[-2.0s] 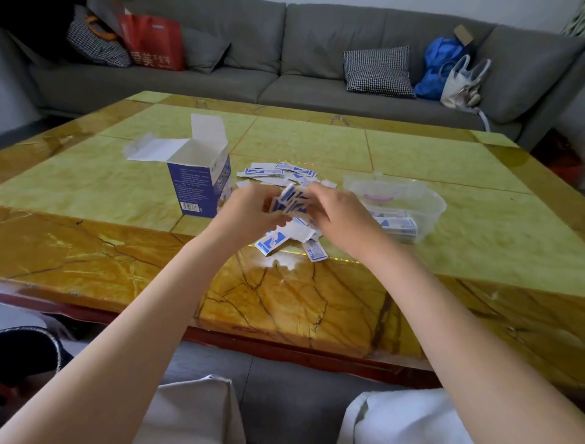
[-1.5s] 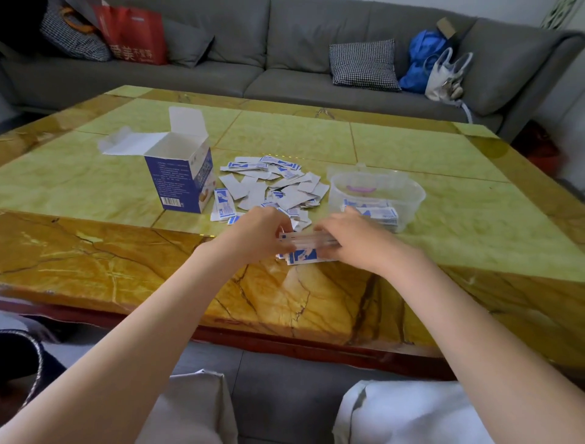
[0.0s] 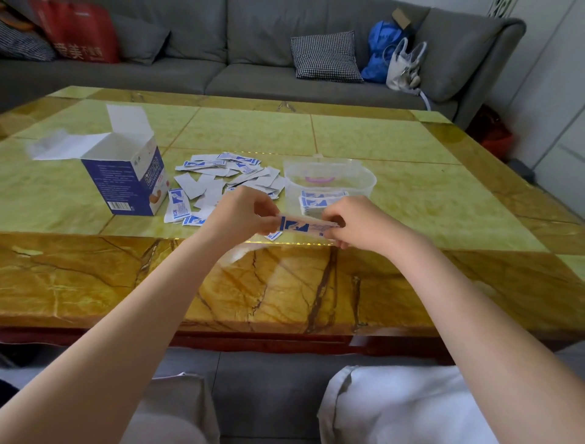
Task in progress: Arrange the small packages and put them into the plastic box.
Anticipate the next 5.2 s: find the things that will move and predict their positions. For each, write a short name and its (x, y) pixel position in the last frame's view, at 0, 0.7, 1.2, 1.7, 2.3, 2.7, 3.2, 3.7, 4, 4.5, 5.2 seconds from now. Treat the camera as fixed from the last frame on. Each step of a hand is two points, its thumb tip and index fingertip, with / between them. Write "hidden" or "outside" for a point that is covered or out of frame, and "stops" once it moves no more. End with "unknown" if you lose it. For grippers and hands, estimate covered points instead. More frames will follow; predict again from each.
stack of blue-and-white bandage packets: (306, 226) (325, 166) (324, 184) (323, 194) (324, 194) (329, 194) (324, 191) (324, 191) (324, 191) hidden hidden
stack of blue-and-white bandage packets: hidden hidden hidden hidden hidden hidden hidden (238, 207) (229, 208) (241, 194) (227, 191)
left hand: (278, 221)/(278, 219) (295, 166)/(301, 163) (296, 172)/(300, 173) (307, 174)/(303, 182) (317, 183)/(299, 184) (326, 190)/(311, 189) (316, 154)/(301, 155) (230, 221)/(231, 199) (230, 226)/(230, 194) (210, 210)/(208, 210) (210, 198)/(216, 201)
right hand: (327, 229)/(323, 234) (343, 164)/(338, 160) (343, 176)/(340, 174) (345, 176)/(337, 182) (345, 181)/(341, 185) (345, 180)/(340, 185) (343, 140)/(341, 143) (238, 214)/(237, 212) (234, 219)/(233, 215) (243, 193)/(241, 193) (234, 191)/(238, 157)

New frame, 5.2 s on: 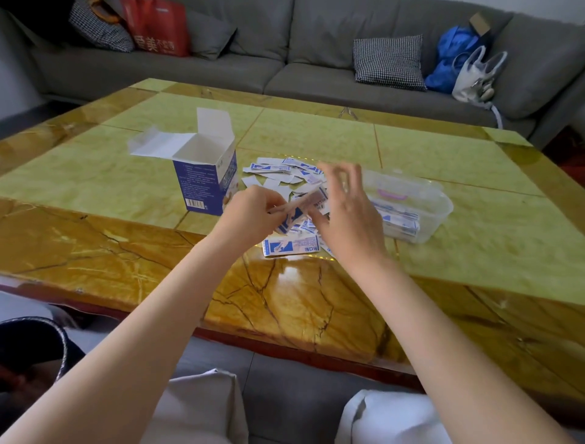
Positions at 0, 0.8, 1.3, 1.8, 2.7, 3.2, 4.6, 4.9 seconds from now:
stack of blue-and-white bandage packets: (302, 204) (303, 209) (312, 220) (314, 241) (320, 192) (320, 191) (306, 200) (302, 196)
left hand: (284, 209)/(288, 212) (289, 206)/(294, 201) (307, 222)/(301, 214) (293, 215)/(301, 203) (292, 212)/(302, 206) (281, 178)/(292, 175) (289, 211)/(289, 204) (288, 205)/(291, 199)
right hand: (310, 205)/(318, 171) (315, 205)/(310, 194) (326, 217)/(319, 215) (319, 239)/(307, 237) (327, 205)/(325, 202) (319, 194)/(314, 192) (313, 202)/(314, 194) (313, 196)/(312, 202)

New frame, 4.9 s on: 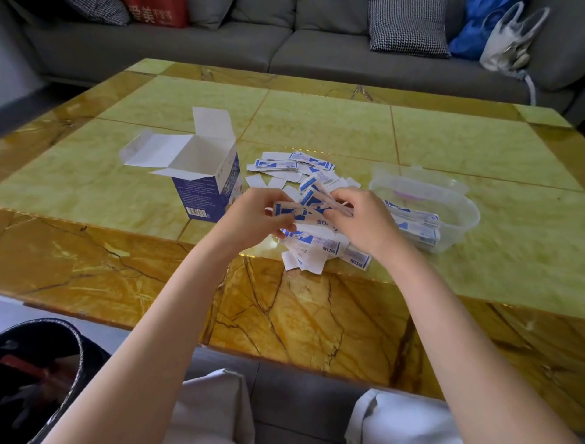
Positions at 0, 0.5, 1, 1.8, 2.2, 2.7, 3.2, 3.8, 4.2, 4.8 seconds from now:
stack of blue-and-white bandage packets: (311, 207) (308, 226) (306, 224) (307, 226) (314, 229) (322, 233) (316, 228) (316, 218) (391, 166) (410, 211)
left hand: (295, 217)/(298, 209) (293, 232)/(288, 218) (291, 215)/(293, 219) (302, 235)/(301, 218) (312, 227)/(310, 216) (308, 228)/(308, 214) (291, 213)/(293, 194) (292, 209)/(294, 201) (354, 166)/(354, 163) (385, 200)/(381, 196)
right hand: (323, 206)/(322, 214) (327, 229)/(321, 230) (314, 226)/(309, 229) (325, 221)/(311, 216) (324, 230)/(319, 229) (345, 234)/(332, 234) (339, 228)/(327, 223) (338, 222)/(323, 214) (414, 160)/(413, 147) (446, 205)/(435, 200)

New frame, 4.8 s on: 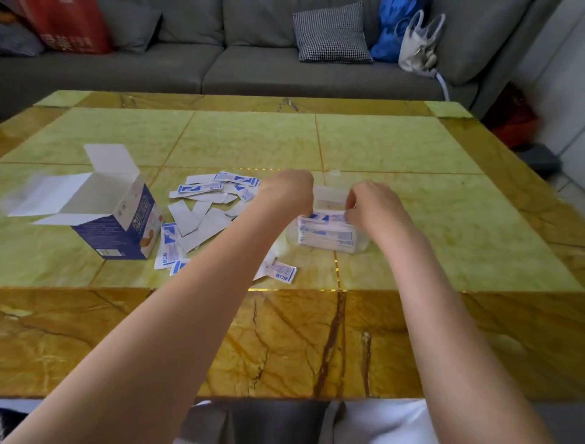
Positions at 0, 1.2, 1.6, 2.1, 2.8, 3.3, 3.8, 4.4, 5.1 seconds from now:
stack of blue-and-white bandage packets: (324, 218) hidden (328, 231) hidden hidden hidden hidden hidden hidden
stack of blue-and-white bandage packets: hidden hidden (231, 264) (242, 221) (225, 237) (242, 255) (262, 242) (237, 234) (225, 243)
left hand: (302, 211)/(299, 206) (258, 197)/(256, 207) (219, 272)/(224, 247) (218, 239)/(214, 238) (208, 250)/(202, 255) (231, 280)/(228, 255) (224, 246)/(222, 247) (232, 243)/(229, 240) (200, 240)/(201, 240)
right hand: (357, 207)/(349, 203) (268, 209)/(265, 223) (247, 252)/(235, 250) (235, 233)/(235, 232) (240, 244)/(255, 253) (255, 250)/(240, 244) (260, 231)/(260, 234) (236, 225)/(232, 223) (247, 251)/(240, 249)

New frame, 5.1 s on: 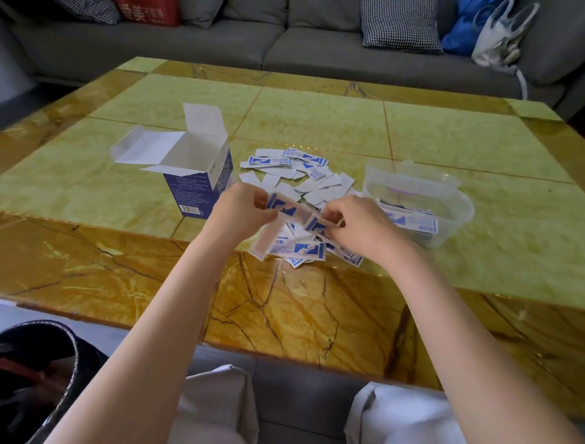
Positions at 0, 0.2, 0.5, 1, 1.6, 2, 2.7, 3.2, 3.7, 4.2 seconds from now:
stack of blue-and-white bandage packets: (300, 216) (299, 217) (327, 186) (308, 199) (334, 206) (321, 201) (278, 225) (288, 230) stops
left hand: (276, 209)/(276, 209) (279, 211)/(279, 210) (281, 197)/(286, 195) (305, 203)/(307, 192) (300, 229)/(292, 225) (289, 196)/(292, 199) (277, 240)/(269, 214) (274, 242)/(269, 225) (272, 234)/(271, 219) (268, 219)/(270, 212)
right hand: (321, 227)/(313, 223) (310, 218)/(309, 216) (328, 178)/(326, 163) (307, 205)/(305, 206) (335, 201)/(338, 207) (323, 197)/(320, 185) (298, 218)/(289, 211) (299, 229)/(303, 224) (311, 224)/(308, 230) (304, 226)/(287, 214)

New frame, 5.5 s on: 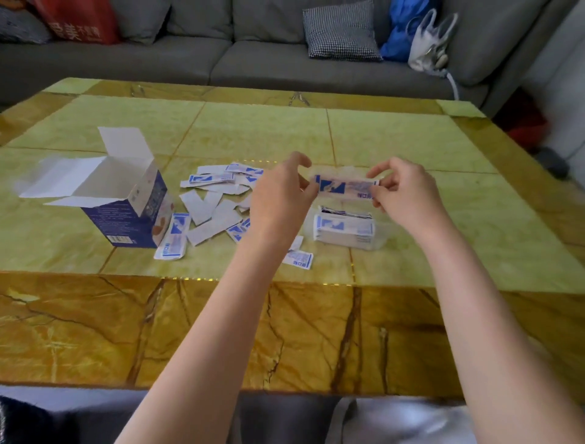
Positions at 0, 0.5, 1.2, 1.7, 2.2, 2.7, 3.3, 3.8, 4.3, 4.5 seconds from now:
stack of blue-and-white bandage packets: (346, 188) (349, 216) (349, 222) stops
stack of blue-and-white bandage packets: hidden hidden hidden hidden (262, 252) (224, 235) (236, 227) (246, 219) (232, 225) (237, 227)
left hand: (314, 176)/(311, 161) (314, 186)/(309, 200) (331, 183)/(311, 202) (258, 210)/(257, 208) (263, 244)/(242, 240) (212, 238)/(210, 224) (214, 222)/(212, 215) (237, 218)/(235, 219) (232, 235)/(230, 229) (235, 236)/(238, 227)
right hand: (372, 185)/(367, 174) (381, 202)/(367, 204) (385, 200)/(376, 204) (274, 238)/(270, 229) (271, 245)/(263, 238) (241, 249)/(258, 240) (252, 221)/(254, 217) (263, 215)/(263, 190) (239, 226)/(222, 191) (244, 231)/(241, 201)

